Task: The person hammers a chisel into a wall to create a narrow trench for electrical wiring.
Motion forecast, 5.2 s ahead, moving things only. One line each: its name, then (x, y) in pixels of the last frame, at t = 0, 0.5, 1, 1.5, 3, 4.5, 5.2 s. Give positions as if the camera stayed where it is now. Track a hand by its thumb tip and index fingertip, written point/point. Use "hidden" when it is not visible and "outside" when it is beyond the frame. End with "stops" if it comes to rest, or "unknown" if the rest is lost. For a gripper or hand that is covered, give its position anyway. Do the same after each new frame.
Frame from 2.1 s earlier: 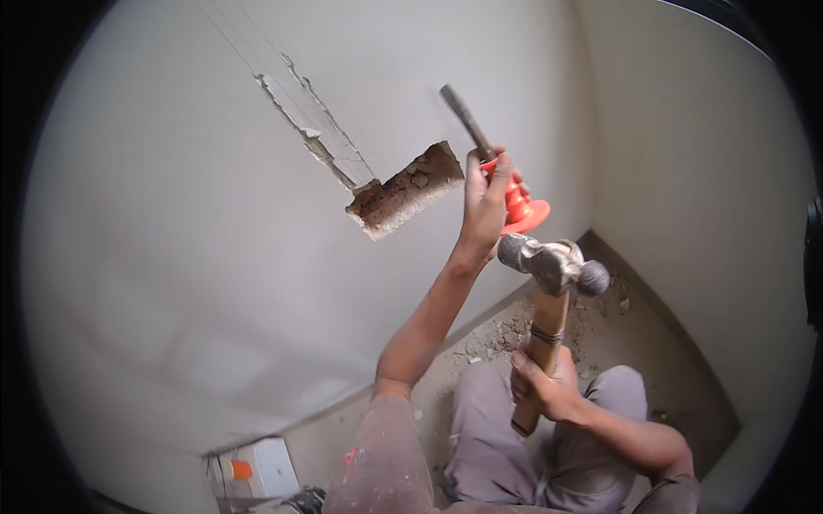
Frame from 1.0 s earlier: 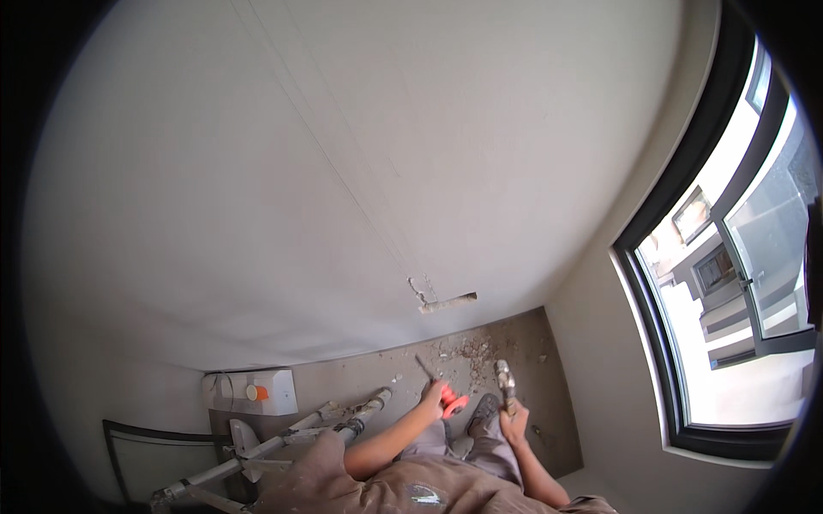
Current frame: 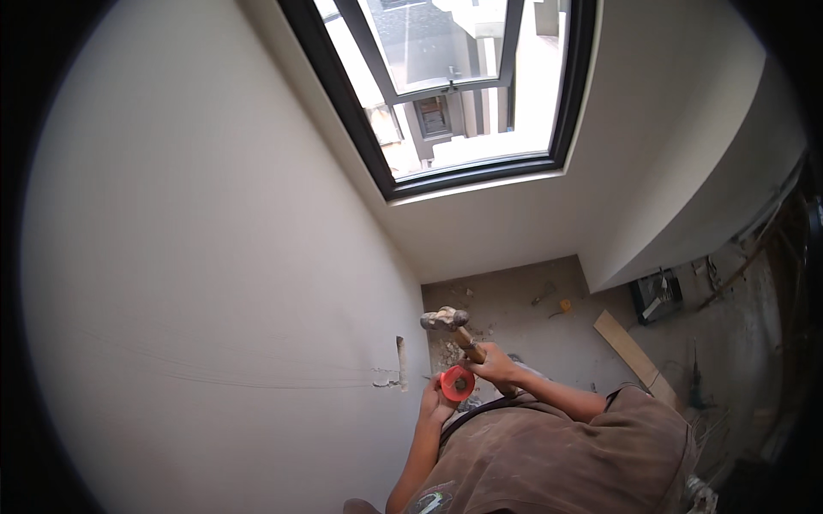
steel chisel with orange hand guard: (447, 382) (427, 377) (438, 355) (488, 367) (338, 452) (356, 455) (411, 386)
ball-peen hammer with wooden handle: (473, 351) (533, 353) (565, 408) (581, 437) (561, 359) (544, 353) (521, 403)
left hand: (440, 373)/(449, 369) (429, 367)/(438, 367) (447, 343)/(454, 345) (492, 356)/(493, 361) (342, 435)/(341, 443) (364, 438)/(363, 448) (406, 376)/(408, 378)
right hand: (461, 364)/(465, 363) (523, 357)/(524, 357) (557, 418)/(558, 418) (571, 443)/(571, 447) (560, 352)/(561, 354) (541, 358)/(532, 354) (520, 413)/(515, 412)

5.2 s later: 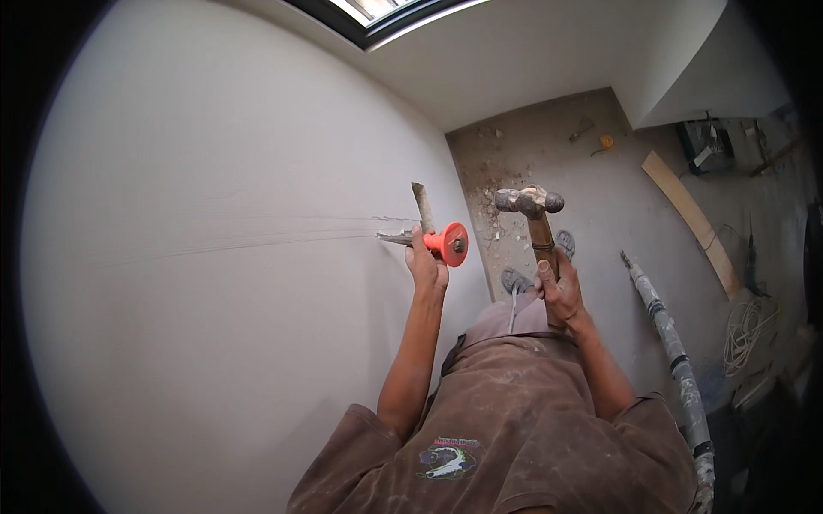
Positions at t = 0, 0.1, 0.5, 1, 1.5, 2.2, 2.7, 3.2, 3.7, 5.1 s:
steel chisel with orange hand guard: (424, 240) (422, 244) (413, 236) (411, 235) (412, 239) (408, 239) (403, 241) (403, 240) (405, 237) (405, 245)
ball-peen hammer with wooden handle: (543, 248) (540, 251) (533, 260) (626, 267) (531, 268) (582, 277) (510, 280) (549, 286) (486, 291) (515, 292)
left hand: (416, 230)/(421, 232) (414, 231)/(419, 235) (405, 223)/(410, 230) (401, 225)/(411, 228) (406, 224)/(408, 228) (399, 232)/(408, 234) stops
right hand: (541, 261)/(539, 260) (538, 262)/(535, 260) (530, 264)/(521, 265) (633, 275)/(607, 254) (526, 276)/(516, 280) (581, 289)/(560, 286) (509, 285)/(501, 291) (551, 292)/(533, 297) (487, 301)/(478, 310) (516, 299)/(505, 307)

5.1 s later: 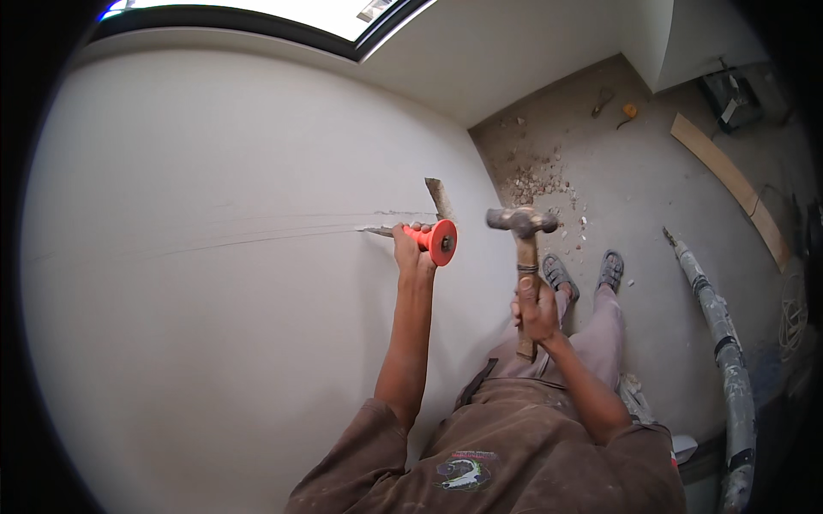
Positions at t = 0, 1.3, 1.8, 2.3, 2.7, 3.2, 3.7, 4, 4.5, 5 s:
ball-peen hammer with wooden handle: (527, 272) (577, 275) (664, 271) (500, 284) (575, 265) (692, 292) (549, 261) (613, 252) (499, 284) (593, 261)
left hand: (402, 223)/(408, 226) (396, 236)/(410, 235) (388, 235)/(402, 234) (391, 237)/(405, 235) (389, 236)/(404, 234) (388, 239)/(404, 235) (387, 236)/(403, 231) (387, 237)/(402, 234) (389, 242)/(406, 238) (382, 238)/(397, 235)
right hand: (526, 279)/(518, 293) (588, 281)/(560, 296) (680, 292)/(629, 274) (510, 283)/(495, 307) (592, 269)/(560, 286) (711, 309)/(666, 276) (562, 267)/(537, 285) (632, 265)/(592, 270) (507, 283)/(496, 305) (613, 271)/(571, 284)

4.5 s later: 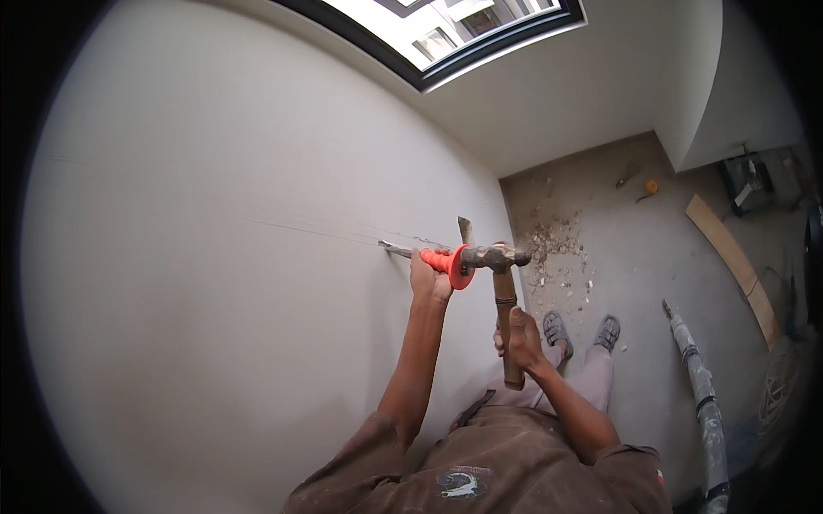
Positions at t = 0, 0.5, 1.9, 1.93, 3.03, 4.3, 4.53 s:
steel chisel with orange hand guard: (426, 257) (425, 252) (428, 255) (425, 256) (455, 273) (514, 281) (504, 268)
ball-peen hammer with wooden handle: (507, 307) (596, 296) (543, 313) (513, 310) (550, 322) (647, 272) (631, 263)
left hand: (413, 251)/(429, 251) (408, 244)/(423, 245) (413, 249)/(428, 248) (411, 249)/(425, 249) (446, 263)/(456, 267) (513, 268)/(516, 273) (503, 254)/(511, 259)
right hand: (515, 306)/(500, 327) (612, 306)/(572, 315) (561, 326)/(529, 322) (547, 319)/(520, 324) (555, 323)/(544, 341) (646, 274)/(639, 284) (625, 262)/(622, 271)

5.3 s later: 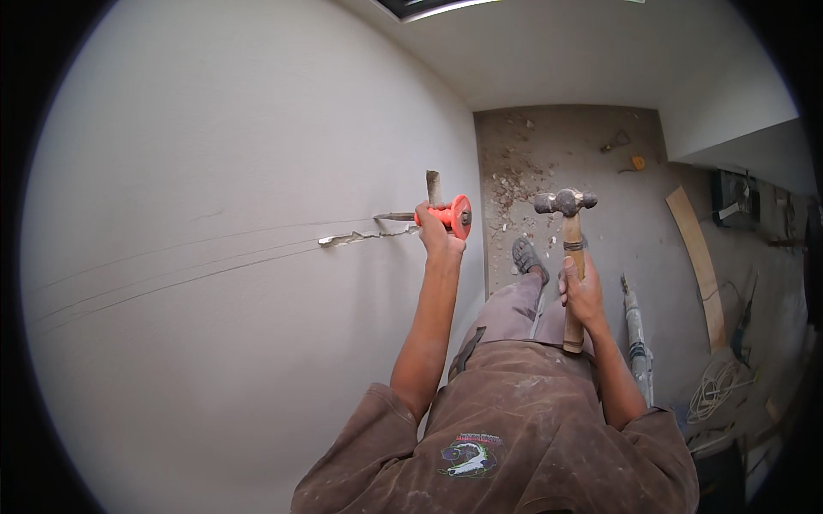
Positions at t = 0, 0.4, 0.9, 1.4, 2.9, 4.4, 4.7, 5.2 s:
steel chisel with orange hand guard: (427, 216) (421, 204) (421, 203) (416, 203) (413, 203) (409, 196) (416, 205) (407, 198)
ball-peen hammer with wooden handle: (574, 254) (627, 203) (525, 243) (564, 235) (596, 223) (522, 217) (536, 233) (580, 225)
left hand: (424, 202)/(437, 206) (416, 193)/(429, 193) (415, 190)/(425, 193) (412, 189)/(422, 193) (408, 189)/(418, 191) (406, 183)/(416, 187) (413, 190)/(423, 194) (404, 183)/(412, 187)
right hand: (569, 257)/(566, 262) (629, 204)/(614, 206) (520, 242)/(516, 251) (562, 232)/(556, 246) (603, 221)/(586, 235) (557, 207)/(533, 217) (538, 229)/(530, 244) (587, 220)/(573, 239)

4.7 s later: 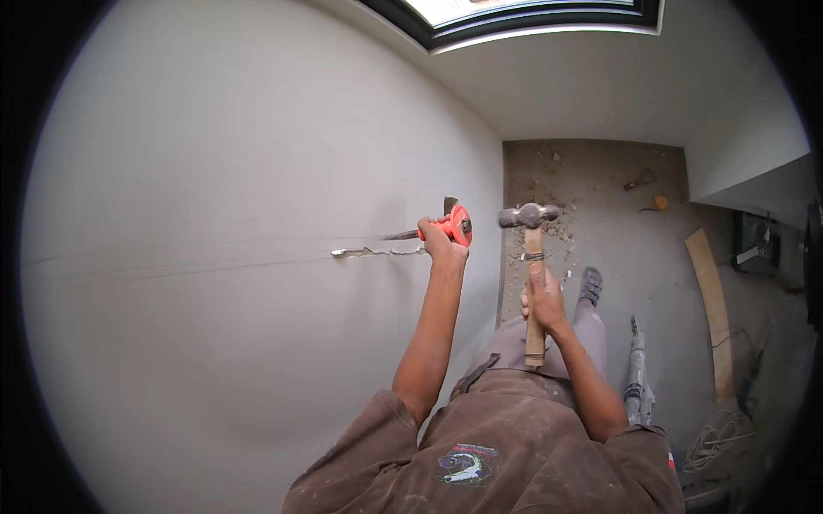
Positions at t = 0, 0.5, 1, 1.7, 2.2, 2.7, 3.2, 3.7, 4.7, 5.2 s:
steel chisel with orange hand guard: (428, 231) (421, 224) (419, 221) (422, 227) (419, 225) (428, 234) (415, 229) (414, 221) (407, 227) (407, 226)
ball-peen hammer with wooden handle: (535, 270) (577, 266) (508, 260) (595, 265) (682, 227) (538, 262) (592, 265) (596, 238) (623, 262) (504, 276)
left hand: (427, 218)/(436, 222) (419, 211)/(426, 214) (417, 207)/(427, 207) (421, 212)/(428, 217) (419, 208)/(426, 213) (425, 221)/(433, 223) (413, 214)/(422, 219) (411, 207)/(422, 210) (402, 214)/(413, 215) (409, 213)/(416, 216)
right hand: (536, 266)/(530, 279) (583, 262)/(569, 278) (546, 252)/(536, 259) (602, 262)/(588, 280) (694, 231)/(663, 235) (537, 262)/(530, 272) (598, 263)/(585, 278) (610, 252)/(576, 247) (633, 262)/(614, 276) (504, 271)/(500, 286)

